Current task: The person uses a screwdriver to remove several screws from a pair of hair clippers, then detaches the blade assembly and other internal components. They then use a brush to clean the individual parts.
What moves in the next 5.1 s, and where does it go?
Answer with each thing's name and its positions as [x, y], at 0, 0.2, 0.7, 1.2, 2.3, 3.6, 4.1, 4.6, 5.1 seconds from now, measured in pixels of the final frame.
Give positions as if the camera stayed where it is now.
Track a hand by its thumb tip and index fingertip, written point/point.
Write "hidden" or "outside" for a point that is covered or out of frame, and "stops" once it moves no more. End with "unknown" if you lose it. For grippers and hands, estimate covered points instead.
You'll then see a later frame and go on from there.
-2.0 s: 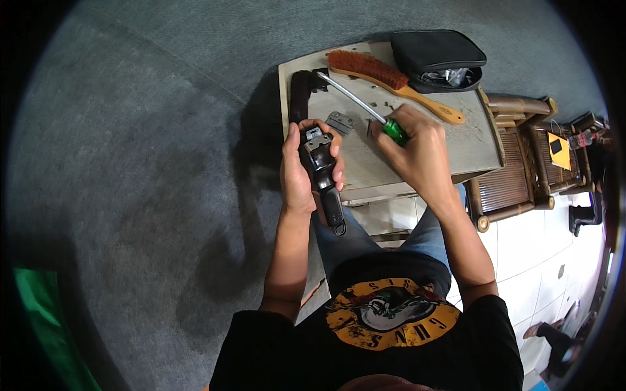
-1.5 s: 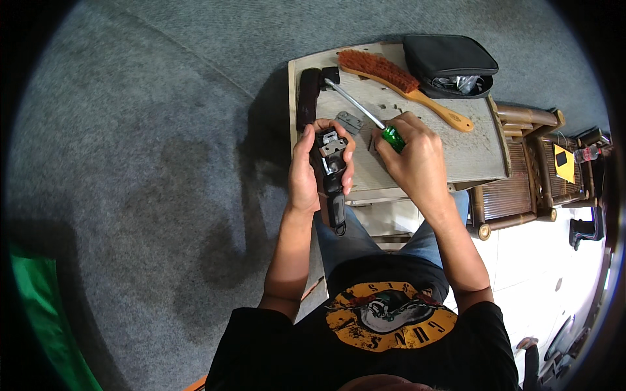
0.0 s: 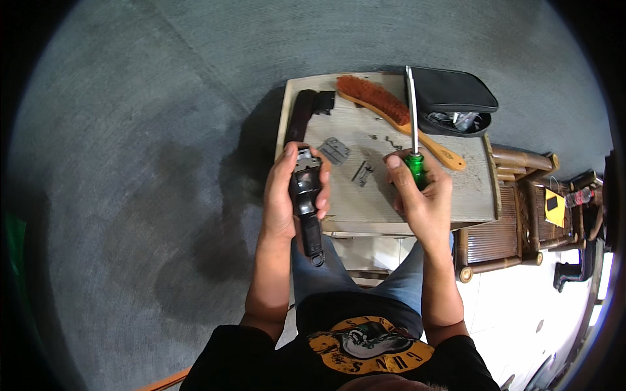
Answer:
black hair clipper body: [307, 202] [308, 204] [311, 205] [318, 210] [313, 206] [310, 207] [311, 209] [311, 209] [316, 209]
green-handled screwdriver: [415, 154] [402, 154] [389, 156] [370, 171] [382, 134] [413, 195] stops
small white blade guide: [304, 154] [304, 154] [316, 159] [336, 173] [370, 139] stops
metal blade mounting bracket: [306, 164] [307, 165] [318, 170] [332, 184] [323, 173] [317, 166] [320, 170] [321, 170] [326, 173]
left hand: [279, 143]/[314, 152] [272, 142]/[315, 151] [298, 147]/[320, 163] [315, 150]/[344, 166] [298, 152]/[326, 160] [295, 150]/[336, 161] [302, 152]/[340, 161] [304, 154]/[339, 160] [317, 160]/[340, 164]
right hand: [390, 157]/[390, 170] [383, 162]/[387, 167] [376, 170]/[383, 157] [341, 181]/[344, 162] [379, 142]/[387, 130] [426, 211]/[420, 192] [424, 211]/[419, 194] [424, 208]/[419, 192] [415, 195]/[419, 190]

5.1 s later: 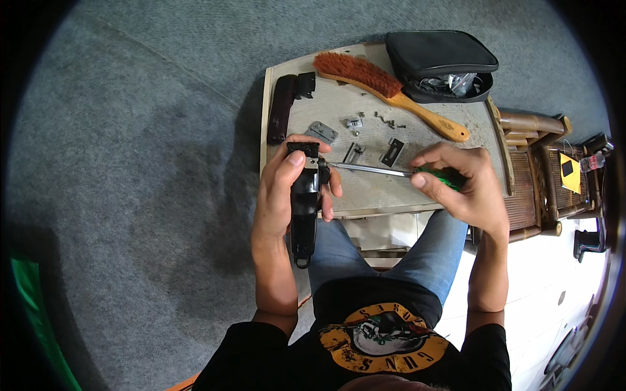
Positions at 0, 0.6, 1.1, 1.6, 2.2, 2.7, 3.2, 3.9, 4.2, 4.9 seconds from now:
green-handled screwdriver: [411, 175] [410, 161] [412, 164] [413, 164] [413, 158] stops
metal blade mounting bracket: [311, 162] [307, 155] [308, 153] [310, 150] [308, 152] stops
left hand: [297, 150]/[326, 150] [289, 141]/[323, 146] [289, 140]/[324, 145] [291, 140]/[325, 147] [287, 135]/[325, 144] stops
right hand: [413, 176]/[418, 169] [409, 176]/[429, 159] [419, 177]/[437, 163] [420, 179]/[436, 164] [424, 173]/[440, 158] [433, 167]/[439, 154] [427, 177]/[439, 162] [422, 175]/[434, 164] stops

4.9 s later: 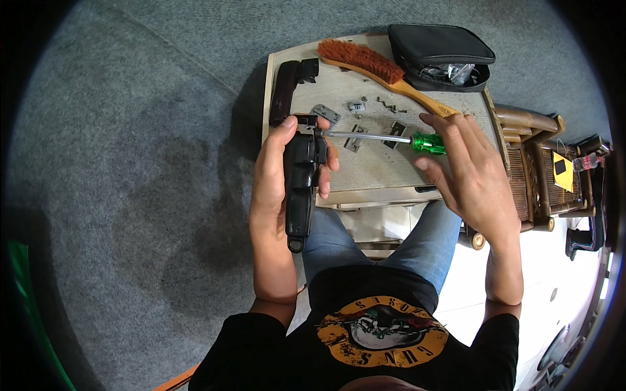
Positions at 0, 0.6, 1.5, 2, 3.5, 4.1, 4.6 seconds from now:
black hair clipper body: [300, 182] [300, 183] [300, 183] [300, 183] [300, 182] [304, 165] [314, 171]
green-handled screwdriver: [411, 141] [412, 141] [411, 147] [411, 143] [410, 142] [412, 119] [382, 120]
black taper lever: [322, 149] [322, 150] [322, 150] [322, 150] [323, 149] [324, 123] [334, 131]
metal blade mounting bracket: [307, 130] [308, 133] [308, 131] [307, 132] [307, 130] [308, 105] [319, 115]
left hand: [286, 115]/[326, 123] [287, 117]/[324, 126] [287, 118]/[326, 126] [289, 117]/[326, 126] [288, 116]/[326, 125] [285, 91]/[325, 102] [299, 103]/[335, 114]
right hand: [424, 158]/[434, 142] [429, 156]/[442, 144] [426, 162]/[435, 144] [429, 160]/[434, 141] [428, 158]/[431, 138] [431, 135]/[434, 114] [374, 130]/[383, 126]

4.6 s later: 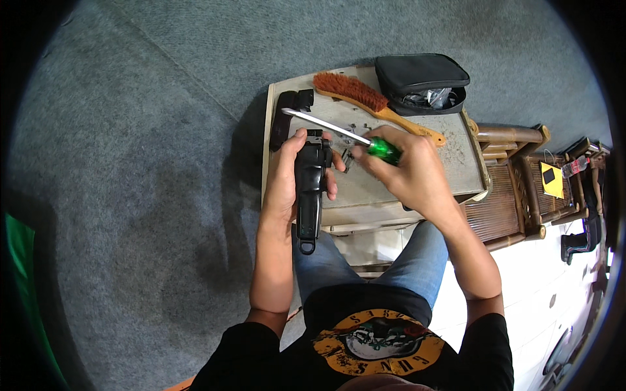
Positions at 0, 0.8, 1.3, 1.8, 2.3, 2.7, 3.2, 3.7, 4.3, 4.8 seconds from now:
green-handled screwdriver: [370, 144] [346, 145] [351, 141] [346, 147] [347, 145] [352, 141] [354, 141] [344, 146] stops
right hand: [363, 153]/[371, 149] [335, 156]/[343, 151] [338, 154]/[348, 155] [337, 154]/[342, 146] [336, 153]/[342, 145] [338, 152]/[347, 154] [340, 152]/[341, 147] [344, 158]/[348, 151] [343, 157]/[348, 153] [339, 155]/[343, 151]

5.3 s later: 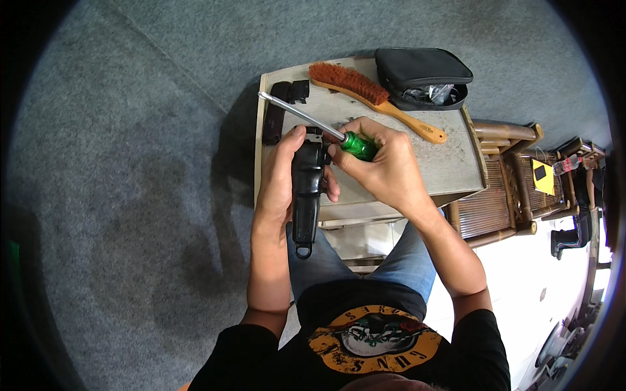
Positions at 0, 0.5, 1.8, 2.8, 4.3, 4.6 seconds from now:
green-handled screwdriver: [344, 138] [345, 138] [347, 139] [352, 135] [335, 158] [332, 165]
black taper lever: [328, 155] [328, 155] [329, 155] [335, 153] [363, 117] [363, 117]
metal blade mounting bracket: [314, 138] [315, 139] [317, 139] [315, 136] [322, 147] [319, 151]
right hand: [337, 148]/[342, 146] [336, 147]/[344, 147] [341, 151]/[345, 150] [347, 148]/[349, 142] [331, 167]/[329, 141] [332, 170]/[329, 144]

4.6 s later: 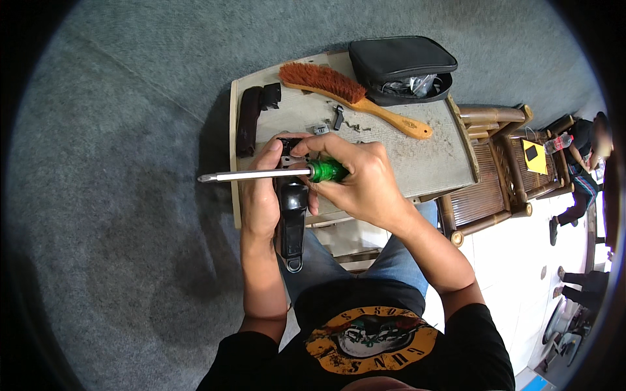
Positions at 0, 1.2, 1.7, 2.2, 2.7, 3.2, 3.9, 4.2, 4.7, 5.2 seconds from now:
black hair clipper body: [291, 203] [286, 200] [289, 201] [294, 202] [294, 203] [291, 201] [288, 200] [250, 196] [234, 223] [234, 224]
green-handled screwdriver: [310, 172] [396, 127] [394, 133] [342, 155] [330, 153] [385, 115] [393, 127] [394, 99] [305, 195] hidden
metal blade mounting bracket: [292, 162] [397, 133] [379, 137] stops
left hand: [271, 142]/[308, 142] [262, 139]/[301, 139] [268, 141]/[311, 140] [273, 146]/[314, 142] [276, 147]/[313, 145] [271, 145]/[314, 141] [265, 141]/[310, 139] [226, 141]/[267, 136] [206, 170]/[245, 161] [209, 172]/[247, 166]
right hand: [311, 177]/[305, 151] [388, 136]/[395, 118] [386, 140]/[394, 126] [329, 160]/[322, 137] [323, 162]/[319, 141] [373, 128]/[373, 107] [373, 130]/[380, 107] [387, 120]/[397, 93] [323, 214]/[315, 190] [278, 187]/[283, 157]

